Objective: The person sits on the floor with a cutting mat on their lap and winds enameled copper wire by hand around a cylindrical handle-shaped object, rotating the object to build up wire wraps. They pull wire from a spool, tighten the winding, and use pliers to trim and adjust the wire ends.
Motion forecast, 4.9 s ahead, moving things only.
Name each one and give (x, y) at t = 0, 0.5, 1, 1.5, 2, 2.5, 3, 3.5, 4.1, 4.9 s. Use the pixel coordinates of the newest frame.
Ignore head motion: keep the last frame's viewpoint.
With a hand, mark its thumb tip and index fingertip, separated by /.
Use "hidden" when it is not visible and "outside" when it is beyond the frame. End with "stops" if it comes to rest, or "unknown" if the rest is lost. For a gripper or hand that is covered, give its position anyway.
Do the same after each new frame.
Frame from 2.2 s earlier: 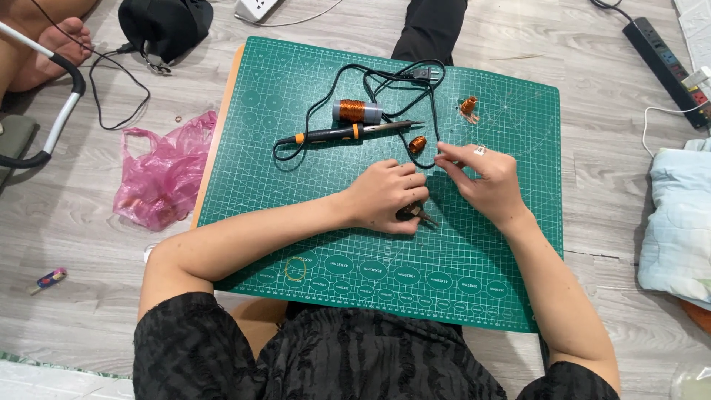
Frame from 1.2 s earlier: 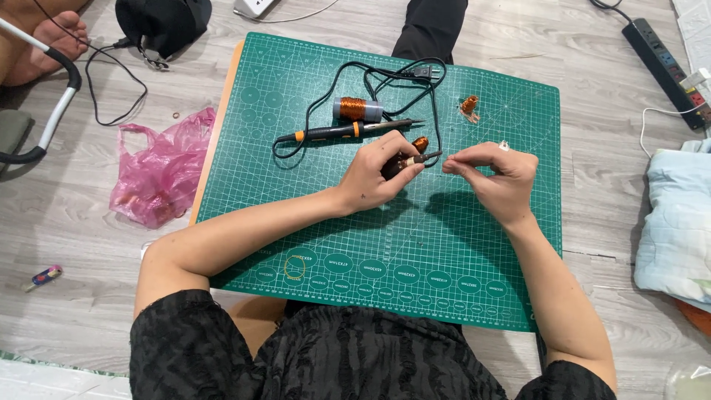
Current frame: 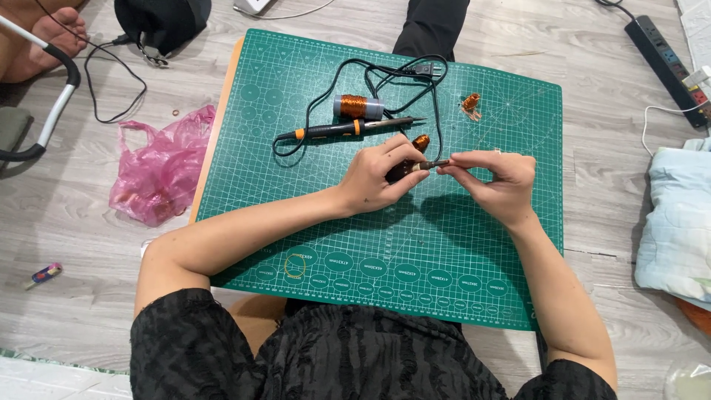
cylindrical motor armature with metal shaft: (403, 170) (403, 170) (397, 192) stops
left hand: (427, 170)/(424, 163) (426, 171)/(426, 162) (425, 189)/(420, 184) (427, 182)/(428, 176) (428, 184)/(423, 181) (427, 183)/(422, 180) (427, 183)/(422, 181) (424, 180)/(420, 181) (431, 182)/(425, 175) (426, 180)/(424, 178)
right hand: (447, 167)/(454, 157) (448, 169)/(451, 157) (437, 169)/(438, 178) (438, 169)/(437, 181) (437, 168)/(437, 176) (441, 168)/(441, 177) (437, 170)/(434, 179) (448, 162)/(440, 167) (441, 171)/(436, 176) (443, 172)/(436, 173)

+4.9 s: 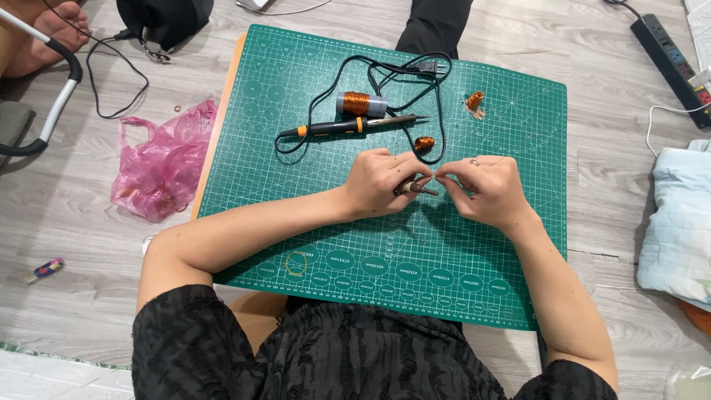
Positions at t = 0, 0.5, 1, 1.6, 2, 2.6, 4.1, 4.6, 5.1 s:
cylindrical motor armature with metal shaft: (402, 187) (404, 188) (403, 188) (412, 214) (402, 216) (408, 220) (445, 182) (442, 164) (436, 168)
left hand: (427, 178)/(425, 176) (428, 181)/(424, 180) (427, 181)/(425, 179) (426, 214)/(422, 211) (416, 259)/(410, 245) (415, 259)/(423, 255) (431, 197)/(444, 219) (426, 175)/(433, 172) (430, 178)/(439, 137)
right hand: (445, 171)/(438, 171) (444, 170)/(437, 170) (445, 167)/(434, 168) (458, 156)/(454, 154) (443, 162)/(440, 160) (424, 179)/(424, 183) (475, 139)/(473, 140) (487, 135)/(485, 135) (496, 138)/(495, 138)

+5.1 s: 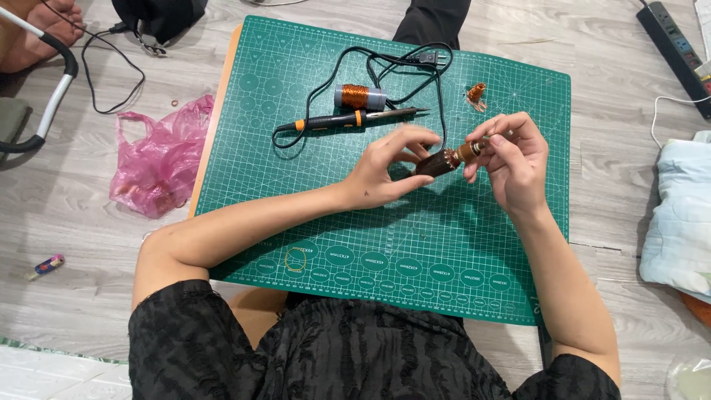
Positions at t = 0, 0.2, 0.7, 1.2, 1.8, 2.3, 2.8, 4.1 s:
cylindrical motor armature with metal shaft: (438, 164) (439, 167) (435, 167) (420, 163) (416, 166) (416, 169) (415, 170) (420, 190)
left hand: (431, 174)/(440, 133) (429, 180)/(441, 134) (422, 165)/(444, 148) (417, 147)/(434, 136) (424, 147)/(435, 154) (425, 147)/(431, 164) (424, 149)/(431, 166) (434, 182)/(455, 149)
right hand: (498, 134)/(497, 134) (494, 133)/(491, 134) (472, 139)/(470, 138) (456, 149)/(454, 139) (449, 153)/(447, 147) (447, 154)/(446, 146) (444, 156)/(445, 146) (454, 153)/(456, 155)

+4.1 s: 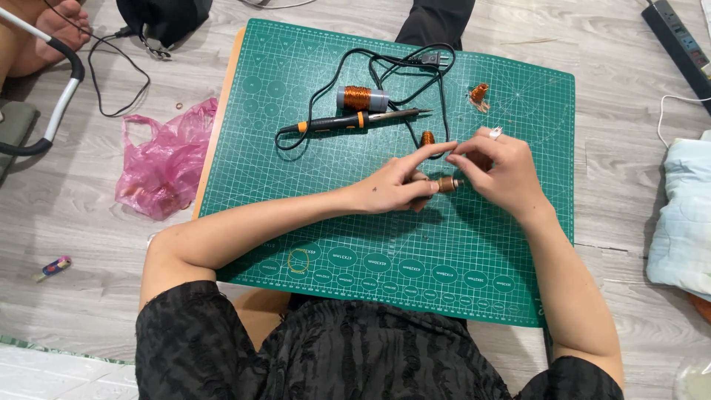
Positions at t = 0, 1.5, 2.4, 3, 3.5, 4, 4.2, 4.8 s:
cylindrical motor armature with metal shaft: (421, 190) (422, 191) (421, 192) (418, 182) (417, 177) (420, 180) (418, 179) (416, 173)
left hand: (435, 182)/(457, 148) (436, 193)/(435, 195) (438, 193)/(435, 196) (435, 176)/(434, 182) (433, 174)/(434, 178) (434, 178)/(433, 183) (432, 176)/(432, 180) (427, 166)/(430, 170)
right hand: (455, 153)/(457, 154) (451, 159)/(448, 165) (453, 164)/(451, 167) (451, 170)/(450, 171) (449, 169)/(446, 171) (462, 153)/(457, 155) (463, 159)/(458, 158) (463, 168)/(461, 170)

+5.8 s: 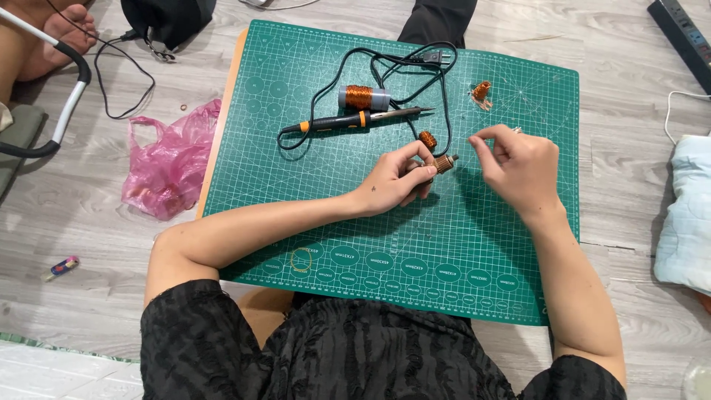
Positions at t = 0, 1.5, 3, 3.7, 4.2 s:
cylindrical motor armature with metal shaft: (419, 174) (442, 230) (424, 213) (419, 162) (415, 165)
left hand: (430, 167)/(432, 171) (437, 245)/(451, 244) (425, 227)/(450, 192) (426, 151)/(430, 132) (434, 177)/(438, 148)
right hand: (481, 138)/(478, 143) (472, 147)/(472, 153) (468, 149)/(470, 155) (475, 138)/(476, 148) (458, 155)/(455, 160)

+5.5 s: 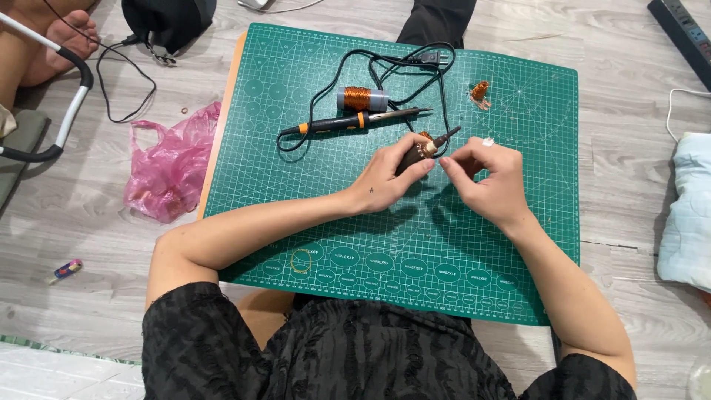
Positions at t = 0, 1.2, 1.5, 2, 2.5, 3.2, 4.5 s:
cylindrical motor armature with metal shaft: (412, 157) (411, 159) (411, 161) (412, 165) (412, 168) (415, 179) (409, 173)
left hand: (431, 161)/(435, 151) (429, 156)/(433, 157) (429, 157)/(434, 164) (429, 161)/(433, 169) (430, 160)/(435, 171) (436, 183)/(438, 181) (429, 170)/(438, 163)
right hand: (446, 157)/(449, 167) (455, 166)/(460, 176) (458, 165)/(463, 176) (459, 163)/(464, 174) (460, 162)/(465, 173) (464, 153)/(463, 162) (451, 173)/(442, 181)

